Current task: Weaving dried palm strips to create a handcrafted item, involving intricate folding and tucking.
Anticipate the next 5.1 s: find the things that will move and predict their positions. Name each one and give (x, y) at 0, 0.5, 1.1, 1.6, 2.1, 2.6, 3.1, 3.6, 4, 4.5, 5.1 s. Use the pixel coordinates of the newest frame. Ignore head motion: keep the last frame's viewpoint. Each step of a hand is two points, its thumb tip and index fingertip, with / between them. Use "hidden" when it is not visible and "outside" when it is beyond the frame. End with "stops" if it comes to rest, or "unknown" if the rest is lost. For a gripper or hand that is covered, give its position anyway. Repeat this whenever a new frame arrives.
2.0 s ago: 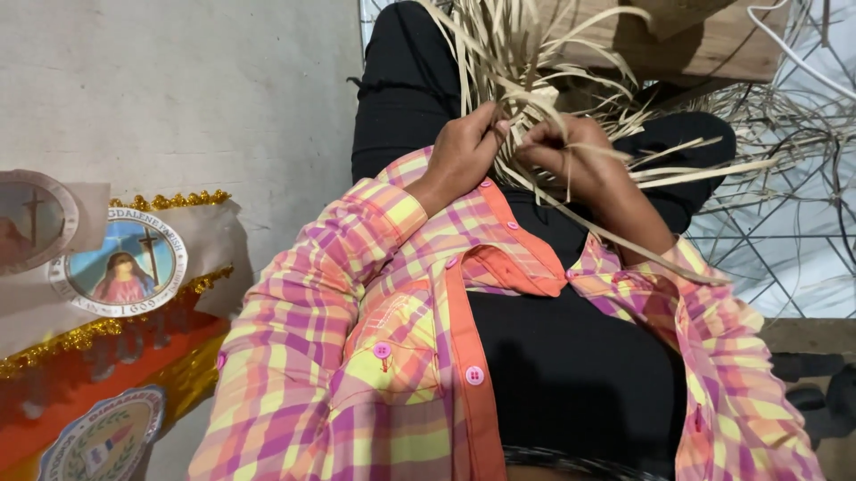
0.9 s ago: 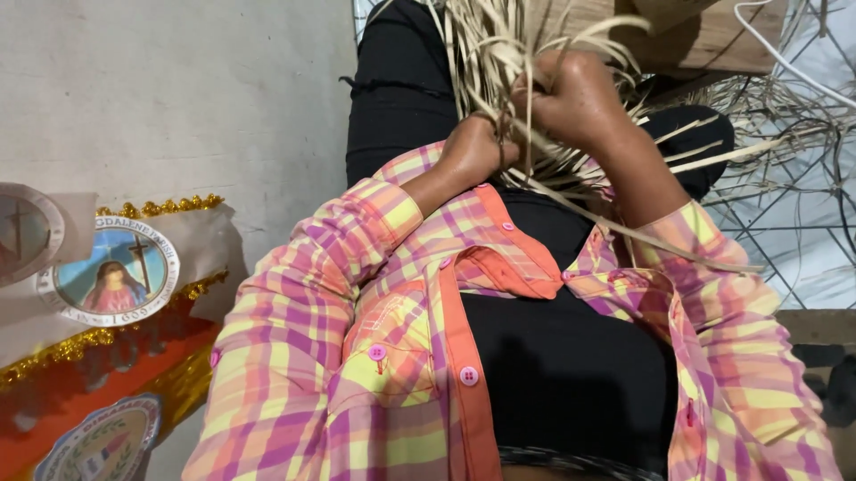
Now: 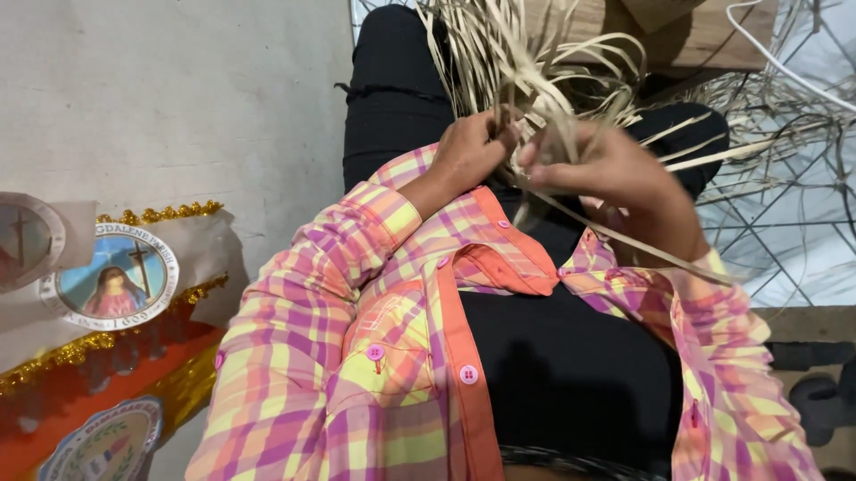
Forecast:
partly woven palm strip piece: (532, 104) (529, 110) (533, 111) (537, 117) (527, 107) (523, 116) (526, 120) (518, 115) (534, 115) (546, 115) (546, 107)
left hand: (515, 130)/(509, 142) (511, 123)/(511, 136) (517, 155)/(518, 137) (520, 138)/(499, 160) (511, 149)/(510, 143) (508, 137)/(514, 131) (510, 139)/(510, 139) (509, 159)/(501, 162) (519, 139)/(515, 138) (531, 108)/(522, 119) (537, 104)/(529, 110)
right hand: (525, 180)/(525, 159) (542, 160)/(546, 158) (530, 115)/(523, 117) (542, 55)/(548, 11) (527, 126)/(534, 114) (545, 111)/(544, 101) (547, 115)/(544, 110) (542, 88)/(534, 81) (566, 161)/(551, 146) (646, 155)/(669, 66) (518, 184)/(560, 172)

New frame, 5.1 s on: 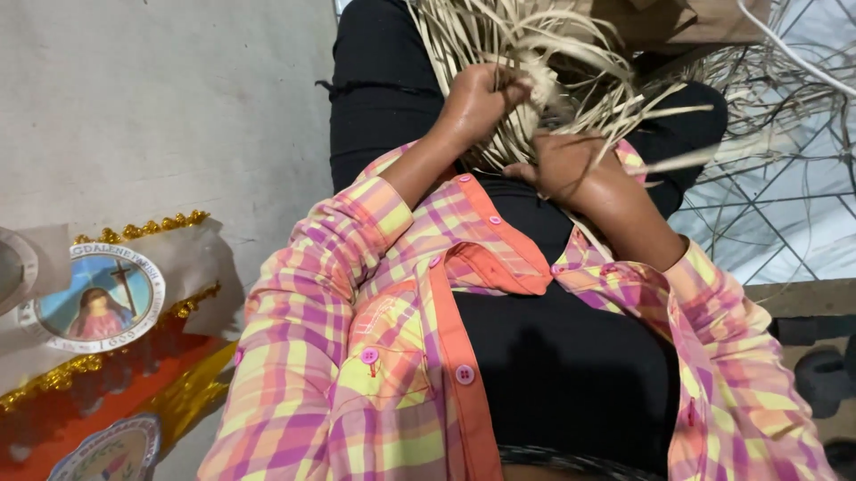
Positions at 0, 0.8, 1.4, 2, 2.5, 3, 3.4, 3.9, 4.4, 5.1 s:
partly woven palm strip piece: (535, 91) (519, 80) (524, 99) (510, 90) (508, 83) (510, 80) (503, 96) (505, 102) (507, 86) (533, 92)
left hand: (526, 88)/(518, 95) (492, 59)/(491, 89) (503, 110)/(497, 107) (495, 128)/(490, 121) (504, 129)/(492, 118) (493, 91)/(503, 80) (495, 73)/(499, 66) outside (527, 124)/(492, 123) (518, 72)/(495, 116)
right hand: (510, 172)/(553, 158) (503, 149)/(529, 148) (572, 116)/(601, 83) (500, 58)/(504, 65) (523, 73)/(519, 53) (505, 91)/(516, 96) (511, 103)/(509, 108) (518, 119)/(517, 119) (519, 84)/(520, 59) outside

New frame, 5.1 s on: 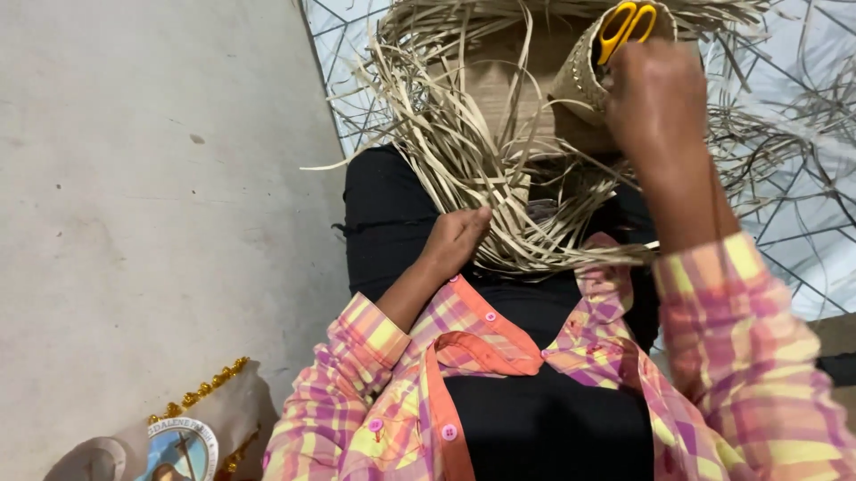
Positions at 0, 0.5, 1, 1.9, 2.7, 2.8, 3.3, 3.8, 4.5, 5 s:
small pink-handled tool: (619, 84) (623, 79) (667, 35) (589, 205) (561, 165) (557, 169) (549, 183) (554, 121) (534, 66) (536, 41)
left hand: (485, 211)/(475, 243) (465, 198)/(477, 210) (540, 153)/(558, 124) (458, 103)/(445, 94) (414, 35)/(426, 21) (422, 41)/(426, 31) (439, 50)/(438, 47) (441, 34)/(439, 33) (428, 38)/(431, 26) (429, 34)/(438, 29)
right hand: (628, 72)/(623, 77) (630, 84)/(654, 55) (689, 36)/(700, 22) (595, 243)/(589, 197) (534, 179)/(549, 194) (531, 184)/(543, 195) (523, 196)/(541, 209) (531, 124)/(537, 139) (516, 72)/(517, 77) (520, 38)/(526, 23)

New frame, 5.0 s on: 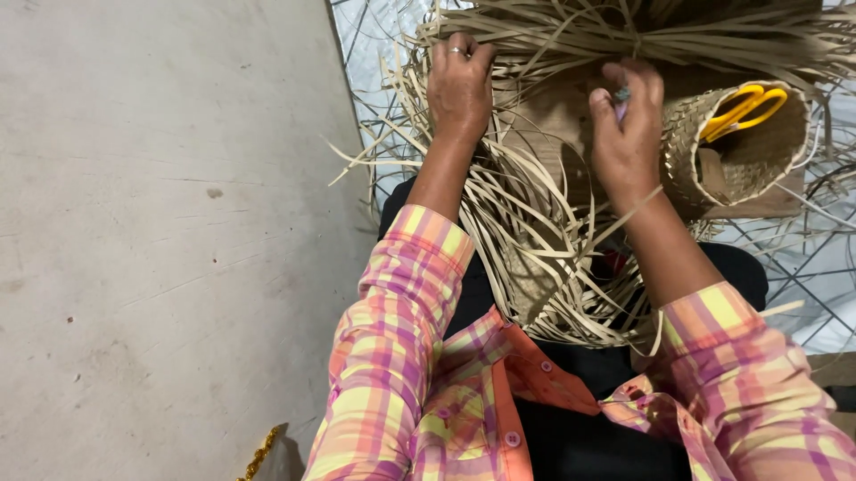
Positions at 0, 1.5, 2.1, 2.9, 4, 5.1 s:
small pink-handled tool: (621, 104) (628, 103) (660, 273) (730, 287) (757, 353) (656, 325)
single long palm strip: hidden (214, 48) (621, 186) (520, 255) (700, 298) (569, 241)
left hand: (479, 54)/(490, 50) outside (575, 272)/(573, 263) (305, 273)/(310, 279) (336, 111)/(325, 91) (618, 323)/(615, 284)
right hand: (598, 92)/(606, 72) (612, 103)/(638, 76) (603, 282)/(583, 242) (698, 283)/(703, 279) (726, 332)/(719, 326) (640, 330)/(629, 305)

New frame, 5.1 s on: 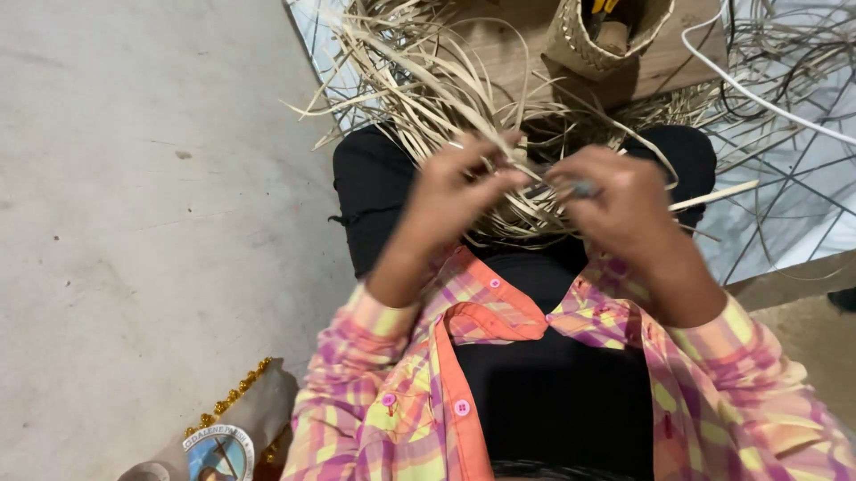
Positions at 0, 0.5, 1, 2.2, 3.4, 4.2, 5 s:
partly woven palm strip piece: (508, 167) (508, 167) (508, 167) (500, 175) (489, 178) stops
small pink-handled tool: (582, 188) (591, 178) (580, 185) (534, 186) (526, 188) stops
single long palm strip: (475, 118) (450, 128) (481, 165) (634, 154) (624, 165) (630, 176) (630, 195)
left hand: (526, 176)/(518, 141) (506, 170)/(495, 131) (519, 179)/(516, 173) (483, 182)/(481, 172) (481, 201)/(475, 181) (483, 201)/(473, 184) (484, 198)/(472, 207)
right hand: (571, 198)/(553, 175) (559, 185)/(552, 185) (545, 191)/(535, 199) (536, 190)/(525, 166) (530, 222)/(510, 207) (523, 232)/(507, 206) (515, 233)/(510, 221)

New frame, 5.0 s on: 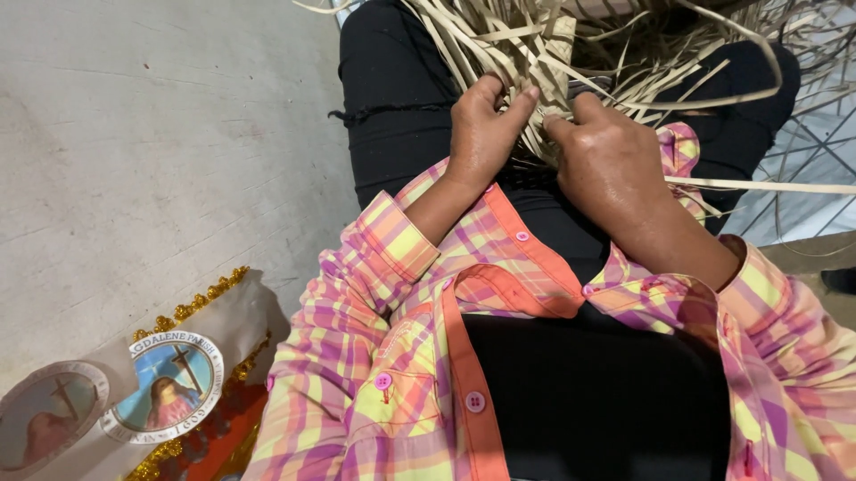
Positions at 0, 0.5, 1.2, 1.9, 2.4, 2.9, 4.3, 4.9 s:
small pink-handled tool: (583, 90) (595, 83) (594, 82) (593, 81) (599, 83) (603, 85) (596, 80) (608, 81)
single long palm strip: (722, 102) (719, 105) (721, 99) (717, 104) (713, 114) stops
left hand: (531, 94)/(512, 107) (524, 88)/(519, 96) (517, 76)/(507, 112) (512, 78)/(493, 119) (518, 87)/(499, 125) (527, 99)/(519, 97) (546, 122)/(538, 113) (538, 121)/(529, 98)
right hand: (561, 142)/(558, 126) (567, 132)/(551, 105) (566, 124)/(550, 106) (560, 118)/(549, 106) (553, 125)/(550, 111) (560, 137)/(559, 133) (559, 114)/(553, 101) (560, 112)/(548, 107)

